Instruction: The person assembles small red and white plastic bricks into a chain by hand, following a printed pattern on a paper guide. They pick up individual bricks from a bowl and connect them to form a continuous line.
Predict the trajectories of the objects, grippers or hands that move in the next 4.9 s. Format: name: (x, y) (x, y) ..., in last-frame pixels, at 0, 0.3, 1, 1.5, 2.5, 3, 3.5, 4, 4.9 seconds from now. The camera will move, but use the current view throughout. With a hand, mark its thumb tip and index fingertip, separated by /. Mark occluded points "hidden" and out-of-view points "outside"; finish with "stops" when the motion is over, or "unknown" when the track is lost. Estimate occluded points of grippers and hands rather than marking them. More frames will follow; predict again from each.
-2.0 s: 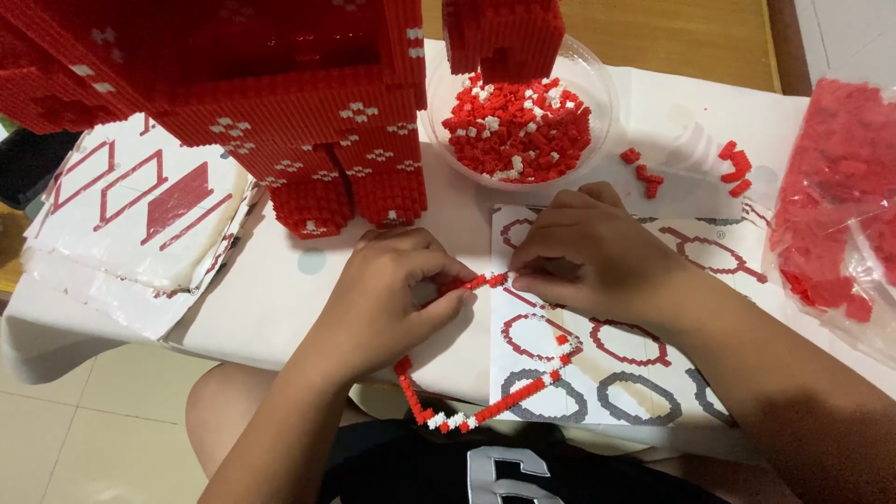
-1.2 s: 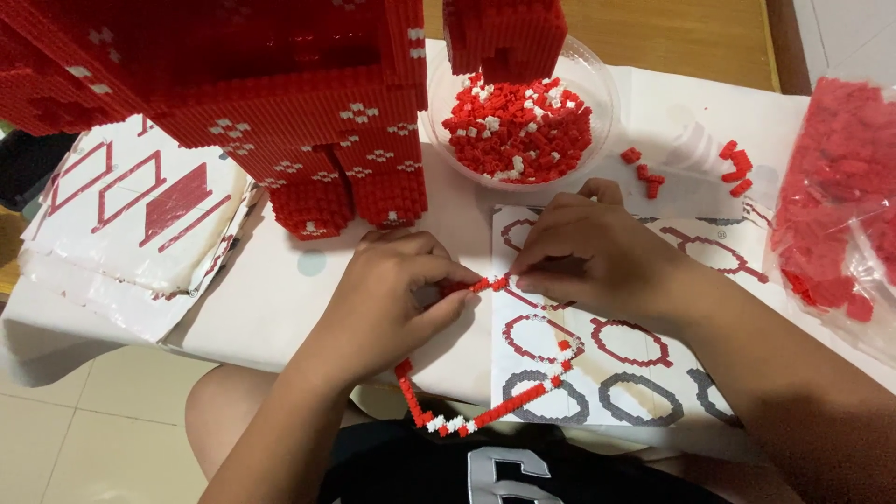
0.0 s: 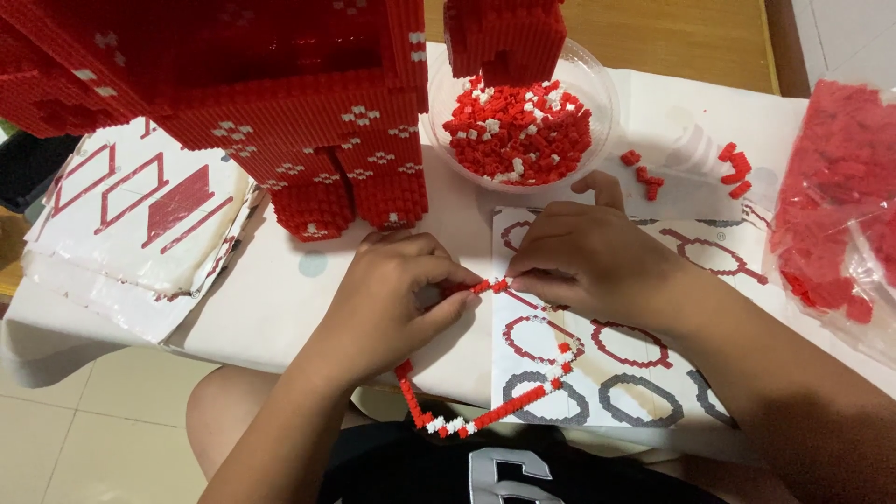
right hand: (515, 280)/(522, 286) (516, 280)/(522, 284) (516, 285)/(514, 277) (515, 284)/(517, 278) (546, 265)/(536, 287) (542, 283)/(513, 278) (539, 285)/(509, 278) (519, 277)/(511, 275) (571, 295)/(553, 281)

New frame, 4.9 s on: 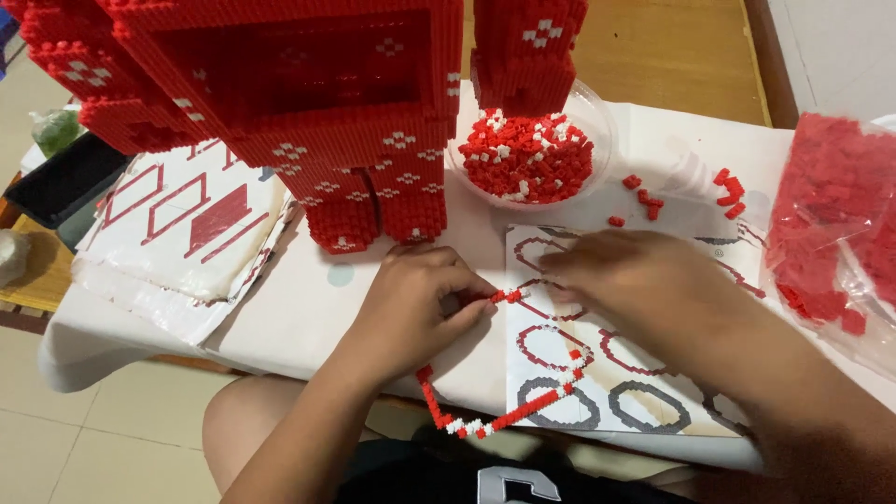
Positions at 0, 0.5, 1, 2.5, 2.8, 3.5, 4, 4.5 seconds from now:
small cream mallet: hidden (637, 280) (650, 298) (577, 300) (590, 292) stops
right hand: (581, 304)/(564, 291) (672, 312)/(681, 302) (692, 343)/(685, 313) (618, 326)/(609, 316) (632, 329)/(624, 307) (635, 317)/(633, 314) (642, 321)/(634, 306) (638, 321)/(632, 303)

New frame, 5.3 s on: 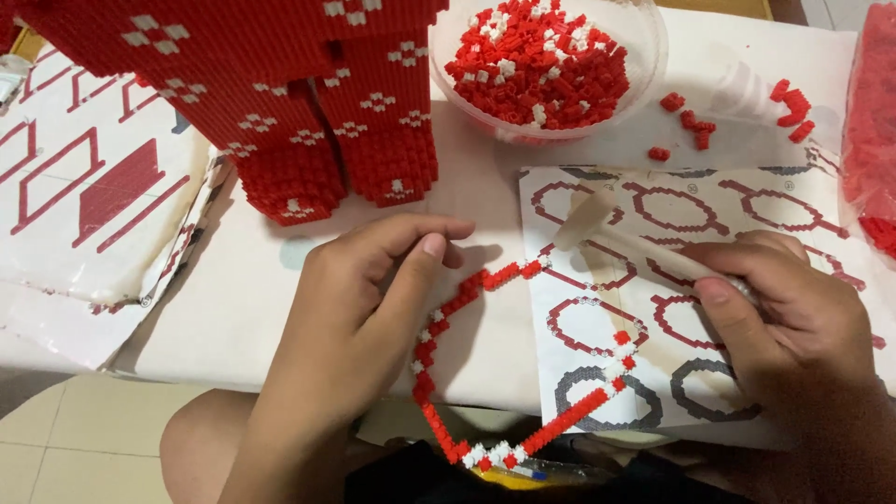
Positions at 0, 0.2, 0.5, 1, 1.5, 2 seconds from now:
small cream mallet: (633, 244) (615, 258) (616, 257) (645, 227) (629, 225) (627, 225)
left hand: (431, 242)/(471, 231) (468, 270)/(483, 246) (479, 300)/(493, 280) (469, 296)/(494, 278) (476, 272)/(487, 254) (495, 286)/(495, 272)
right hand: (704, 282)/(688, 254) (675, 291)/(662, 271) (680, 289)/(667, 269) (709, 254)/(699, 246) (681, 262)/(681, 245) (685, 263)/(678, 244)

